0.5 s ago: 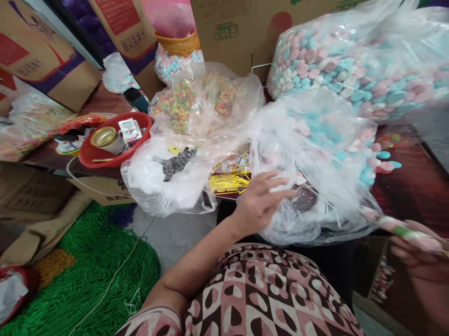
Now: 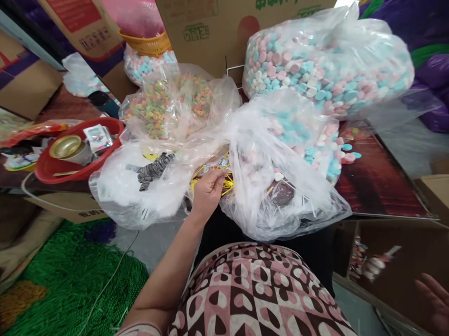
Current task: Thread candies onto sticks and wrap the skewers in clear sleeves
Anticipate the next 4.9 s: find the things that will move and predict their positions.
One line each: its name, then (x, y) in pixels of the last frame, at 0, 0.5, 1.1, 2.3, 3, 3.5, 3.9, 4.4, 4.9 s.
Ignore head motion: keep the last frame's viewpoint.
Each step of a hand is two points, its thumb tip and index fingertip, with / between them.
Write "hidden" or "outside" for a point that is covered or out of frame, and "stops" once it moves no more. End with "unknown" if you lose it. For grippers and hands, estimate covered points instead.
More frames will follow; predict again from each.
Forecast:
clear sleeve with printed label: hidden hidden hidden (220, 160) (243, 160) (239, 164) (234, 158) (241, 162) (275, 177)
left hand: (223, 175)/(229, 173) (208, 167)/(214, 166) (213, 166)/(214, 170) (204, 170)/(206, 168) (236, 165)/(236, 157) (239, 166)/(234, 172) (230, 159)/(232, 161) (235, 161)/(237, 159) (265, 186)/(255, 186)

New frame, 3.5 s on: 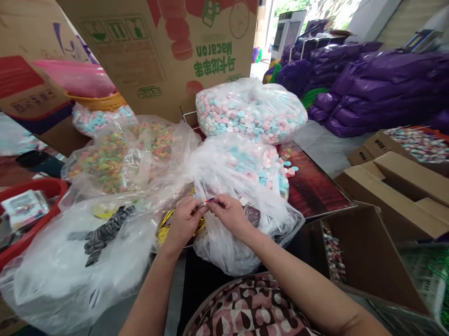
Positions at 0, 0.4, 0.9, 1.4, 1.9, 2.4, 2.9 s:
clear sleeve with printed label: (206, 203) (201, 197) (206, 202) (238, 209) (255, 218) (247, 216) (232, 208)
left hand: (207, 204)/(204, 211) (197, 200)/(200, 199) (200, 202)/(202, 199) (231, 220)/(224, 222) (245, 221)/(238, 237) (237, 222)/(232, 236) (227, 217)/(226, 229)
right hand: (208, 203)/(207, 205) (207, 204)/(202, 196) (216, 199)/(214, 182) (245, 213)/(241, 212) (263, 212)/(259, 224) (255, 179)/(251, 169) (274, 181)/(265, 175)

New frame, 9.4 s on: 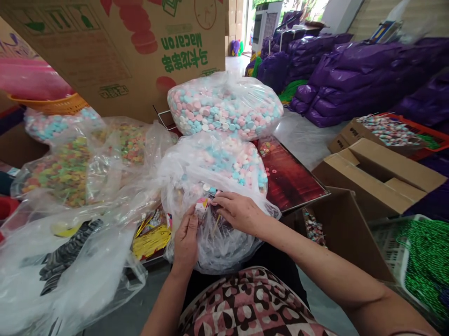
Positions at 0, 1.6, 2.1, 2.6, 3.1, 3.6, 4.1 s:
small red gummy candy: hidden (285, 166) (269, 173) (278, 166) (279, 171) (289, 109) (273, 125)
right hand: (219, 207)/(208, 206) (283, 163)/(285, 164) (267, 175)/(268, 174) (279, 167)/(277, 168) (284, 166)/(283, 167) (288, 112)/(292, 105) (270, 123)/(271, 124)

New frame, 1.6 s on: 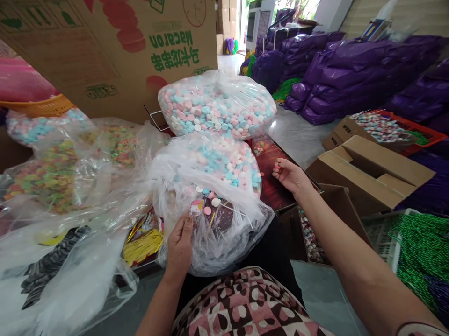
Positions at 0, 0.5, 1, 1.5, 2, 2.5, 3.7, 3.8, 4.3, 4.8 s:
clear sleeve with printed label: hidden (196, 208) (196, 208) (196, 209) (197, 210) (199, 210) (187, 228) (162, 228) (165, 215) (160, 231)
small red gummy candy: (278, 165) (263, 172) (270, 165) (272, 171) (281, 108) (266, 124) hidden hidden hidden hidden
thin white stick: hidden hidden hidden hidden hidden hidden (207, 229) (207, 229) (229, 214) (226, 209)
right hand: (276, 162)/(278, 164) (261, 174)/(262, 173) (271, 166)/(270, 168) (277, 166)/(276, 167) (280, 111)/(283, 103) (263, 122)/(264, 123) (207, 231)/(210, 228) (208, 230)/(211, 227) (235, 214)/(235, 211) (229, 212)/(228, 212)

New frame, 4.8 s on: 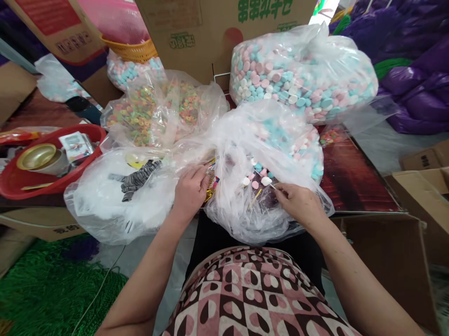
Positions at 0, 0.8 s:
thin white stick: (274, 187) (302, 177)
left hand: (208, 175)/(209, 167) (228, 184)/(233, 176)
right hand: (277, 190)/(274, 190) (311, 181)/(306, 178)

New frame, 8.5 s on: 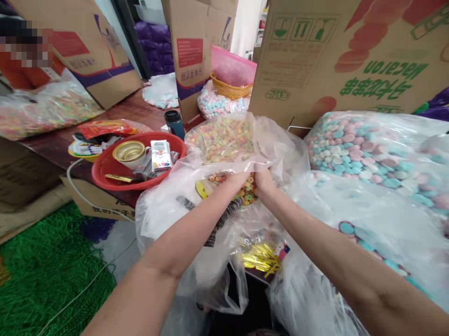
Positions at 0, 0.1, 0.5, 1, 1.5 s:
handful of colorful gummies: (249, 187) (259, 192) (298, 211) (408, 266) (337, 255)

